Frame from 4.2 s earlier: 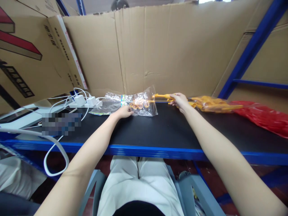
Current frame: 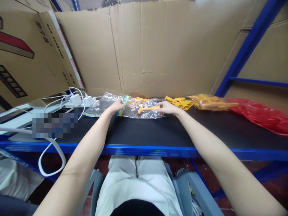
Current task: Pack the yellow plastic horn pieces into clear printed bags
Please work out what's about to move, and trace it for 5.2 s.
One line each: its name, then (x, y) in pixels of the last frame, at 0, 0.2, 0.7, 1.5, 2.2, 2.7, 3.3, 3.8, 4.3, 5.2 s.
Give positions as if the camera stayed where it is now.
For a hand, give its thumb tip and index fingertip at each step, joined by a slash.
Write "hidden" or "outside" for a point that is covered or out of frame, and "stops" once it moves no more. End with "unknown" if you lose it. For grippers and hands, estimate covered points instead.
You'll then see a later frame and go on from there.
clear bag with colorful printed header: (141, 109) (144, 107) (150, 109) (147, 111) (130, 105) (127, 100) (133, 107) (138, 111) stops
yellow plastic horn piece: (148, 109) (148, 107) (142, 110) (141, 116) (123, 111) (124, 111) (126, 112) (129, 113) stops
yellow plastic horn piece: (143, 99) (143, 99) (143, 99) (143, 99) (145, 101) (145, 100) (158, 99) (159, 102) (157, 103) (159, 109)
right hand: (155, 111)/(156, 112) (153, 110)/(154, 109) (150, 115)/(151, 115) (151, 114)/(148, 112) (150, 99)/(148, 96) (129, 105)/(127, 103) (150, 107)/(149, 107) (159, 106)/(159, 106) (160, 105)/(161, 104) (165, 111)/(163, 110)

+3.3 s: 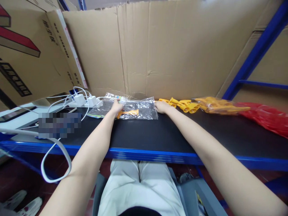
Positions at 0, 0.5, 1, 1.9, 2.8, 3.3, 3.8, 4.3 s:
clear bag with colorful printed header: (137, 109) (142, 112) (142, 111) (141, 111) (139, 112) (138, 111) (143, 112) (146, 113)
yellow plastic horn piece: (129, 113) (133, 114) (134, 114) (134, 114) (138, 116) (137, 116) stops
yellow plastic horn piece: (163, 101) (164, 104) (162, 105) (164, 111) (161, 106) (163, 107) (160, 108) (148, 111)
left hand: (124, 107)/(121, 100) (128, 106)/(130, 101) (134, 110)/(133, 108) (134, 109)/(134, 108) (145, 107)/(148, 106) (154, 109)/(154, 110) (157, 107)/(159, 108) (136, 108)/(132, 105)
right hand: (154, 109)/(153, 109) (164, 108)/(163, 108) (165, 106)/(166, 106) (171, 114)/(168, 112) (166, 109)/(165, 107) (168, 110)/(167, 107) (159, 111)/(158, 112) (153, 115)/(152, 115)

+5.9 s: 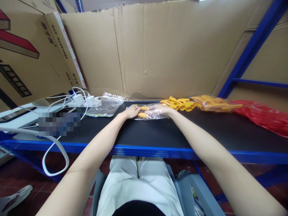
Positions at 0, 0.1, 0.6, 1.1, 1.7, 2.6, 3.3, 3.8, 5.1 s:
yellow plastic horn piece: hidden hidden hidden (167, 104) (165, 104) (152, 105) (153, 110) (151, 108) (144, 109)
left hand: (141, 108)/(139, 107) (139, 107)/(138, 108) (138, 106)/(137, 107) (138, 106)/(137, 106) (135, 106)/(134, 106) (135, 106)/(134, 106) (135, 106)/(133, 105) (136, 106)/(137, 109) (138, 107)/(136, 103)

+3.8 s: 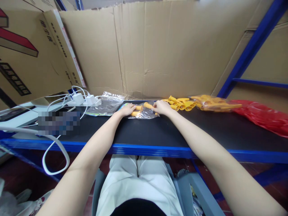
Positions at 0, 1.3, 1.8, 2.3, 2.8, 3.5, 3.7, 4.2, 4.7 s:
yellow plastic horn piece: (151, 107) (144, 108) (145, 107) (144, 108) (142, 108) stops
pair of yellow plastic horn pieces: hidden hidden hidden hidden (166, 103) (165, 104) (164, 105) (163, 100) (156, 104)
left hand: (136, 106)/(136, 108) (138, 107)/(136, 102) (140, 107)/(138, 101) (141, 108)/(139, 101) (140, 108)/(137, 108) (137, 108)/(135, 107) stops
right hand: (153, 109)/(153, 109) (151, 107)/(152, 105) (150, 105)/(150, 105) (150, 106)/(150, 106) (153, 107)/(154, 108) (167, 107)/(166, 106) (164, 107)/(165, 106) (164, 102)/(164, 99) (155, 102)/(155, 101)

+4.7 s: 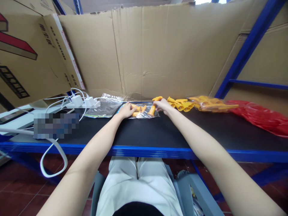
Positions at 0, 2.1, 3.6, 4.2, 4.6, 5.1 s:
pair of yellow plastic horn pieces: (155, 105) (139, 111) (138, 111) (136, 111) (137, 113) hidden
yellow plastic horn piece: hidden (170, 103) (160, 102) (150, 107) (144, 110) (144, 110)
left hand: (136, 108)/(132, 110) (133, 108)/(134, 104) (131, 103)/(132, 103) (131, 103)/(132, 103) (137, 104)/(135, 102) (142, 108)/(141, 108)
right hand: (153, 104)/(154, 102) (150, 109)/(150, 111) (164, 104)/(158, 100) (155, 109)/(150, 107) (147, 113)/(145, 110) (150, 114)/(148, 113)

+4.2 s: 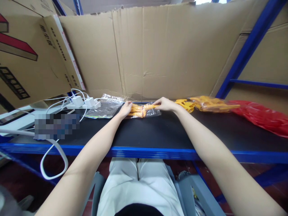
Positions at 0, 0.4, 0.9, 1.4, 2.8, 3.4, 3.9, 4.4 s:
clear bag with colorful printed header: (142, 110) (142, 111) (142, 111) (145, 110) (145, 110) (146, 118) (150, 121) (148, 122)
yellow plastic horn piece: hidden hidden hidden hidden hidden (147, 125) (156, 129) (154, 130)
yellow plastic horn piece: (151, 107) (145, 110) (144, 110) (143, 110) hidden hidden hidden hidden
left hand: (132, 103)/(132, 103) (137, 104)/(135, 103) (143, 109)/(142, 109) (146, 105)/(144, 106) unknown
right hand: (155, 109)/(151, 108) (148, 113)/(146, 111) (150, 114)/(149, 113) (148, 108)/(145, 106) (156, 98)/(155, 105) (163, 102)/(167, 102) (158, 109)/(160, 109) (159, 109)/(159, 108)

